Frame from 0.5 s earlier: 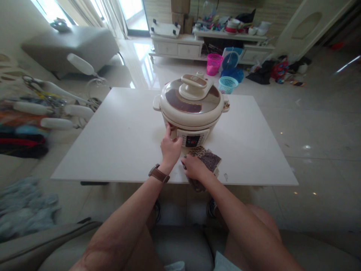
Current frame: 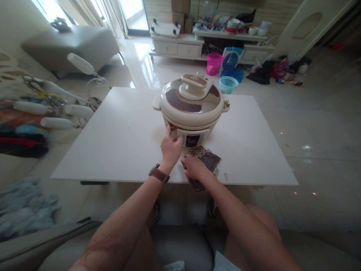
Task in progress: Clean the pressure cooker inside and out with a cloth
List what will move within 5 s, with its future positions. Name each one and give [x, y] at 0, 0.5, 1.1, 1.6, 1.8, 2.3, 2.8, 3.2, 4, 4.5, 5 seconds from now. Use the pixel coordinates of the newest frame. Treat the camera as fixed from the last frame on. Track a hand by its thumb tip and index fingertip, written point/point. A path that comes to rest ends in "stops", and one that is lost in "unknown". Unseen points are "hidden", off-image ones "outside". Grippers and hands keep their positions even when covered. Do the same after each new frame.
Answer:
brown patterned cloth: [205, 162] [205, 162] [206, 161] [206, 162] [206, 162] [205, 162] [192, 167] [196, 165] [122, 106] [159, 103] [170, 103]
right hand: [187, 168]/[184, 166] [187, 168]/[184, 166] [187, 168]/[183, 166] [187, 169]/[184, 166] [187, 169]/[184, 166] [187, 169]/[183, 166] [196, 165]/[188, 156] [202, 160]/[198, 146] [220, 128]/[219, 127] [215, 130]/[217, 123] [213, 132]/[215, 124]

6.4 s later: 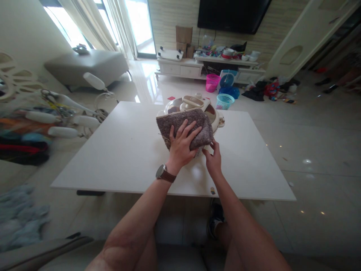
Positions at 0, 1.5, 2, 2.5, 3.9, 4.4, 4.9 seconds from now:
brown patterned cloth: [185, 127] [171, 130] hidden hidden [175, 155] [172, 152] [172, 152]
left hand: [199, 144]/[201, 128] [185, 144]/[174, 130] unknown

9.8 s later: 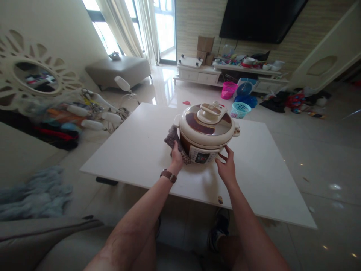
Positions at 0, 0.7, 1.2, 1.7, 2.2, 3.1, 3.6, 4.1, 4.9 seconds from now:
brown patterned cloth: hidden hidden [178, 142] [192, 145] [179, 146] stops
right hand: [216, 159]/[225, 145] [213, 159]/[224, 145] [213, 159]/[224, 145] [212, 159]/[224, 146] [205, 157]/[224, 145] [211, 155]/[223, 146] stops

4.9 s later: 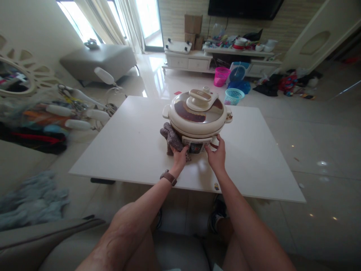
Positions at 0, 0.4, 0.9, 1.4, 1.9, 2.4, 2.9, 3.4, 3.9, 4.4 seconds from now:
left hand: [186, 145]/[176, 139] [186, 145]/[175, 139] [188, 146]/[176, 138] [195, 149]/[180, 139] [196, 149]/[179, 138] [195, 149]/[178, 137] [195, 149]/[176, 138] [195, 148]/[178, 139] [194, 149]/[178, 139] [191, 150]/[179, 139]
right hand: [205, 144]/[217, 134] [205, 144]/[217, 134] [200, 147]/[217, 133] [198, 148]/[216, 133] [200, 149]/[216, 133] [202, 148]/[216, 134] stops

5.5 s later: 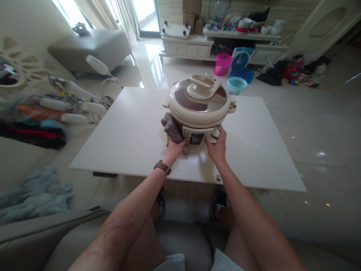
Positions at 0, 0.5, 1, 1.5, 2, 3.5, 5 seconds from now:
brown patterned cloth: [173, 129] [173, 129] [173, 129] [172, 128] [168, 125] [209, 147] [189, 121]
left hand: [187, 139]/[173, 129] [186, 141]/[174, 129] [187, 142]/[175, 129] [186, 142]/[172, 127] [173, 127]/[170, 124] unknown
right hand: [205, 138]/[219, 124] [206, 140]/[219, 124] [207, 141]/[219, 124] [207, 143]/[218, 125] [221, 132]/[232, 117] [220, 142]/[214, 142] [188, 137]/[178, 120]

